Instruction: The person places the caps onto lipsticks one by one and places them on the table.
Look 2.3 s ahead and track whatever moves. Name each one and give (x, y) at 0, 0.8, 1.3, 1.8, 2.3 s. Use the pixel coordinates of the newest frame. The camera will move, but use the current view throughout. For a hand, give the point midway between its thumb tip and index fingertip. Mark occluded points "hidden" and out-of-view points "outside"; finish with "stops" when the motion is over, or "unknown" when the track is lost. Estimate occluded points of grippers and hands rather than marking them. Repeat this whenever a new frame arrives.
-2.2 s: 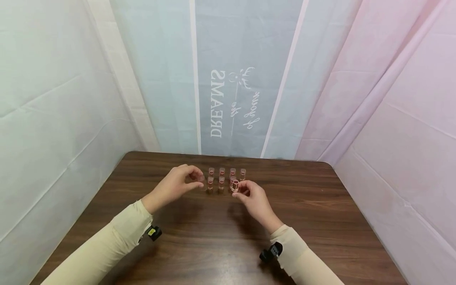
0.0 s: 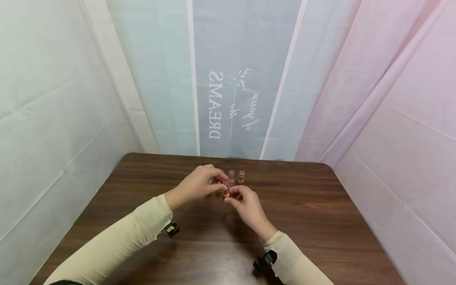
rose-gold lipstick: (227, 194) (229, 196) (232, 193) (243, 180) (241, 186)
clear pink lipstick cap: (227, 184) (230, 189) (232, 187) (246, 175) (242, 181)
left hand: (230, 186) (232, 190) (232, 190) (213, 195) (206, 199)
right hand: (229, 199) (231, 199) (234, 198) (246, 186) (245, 189)

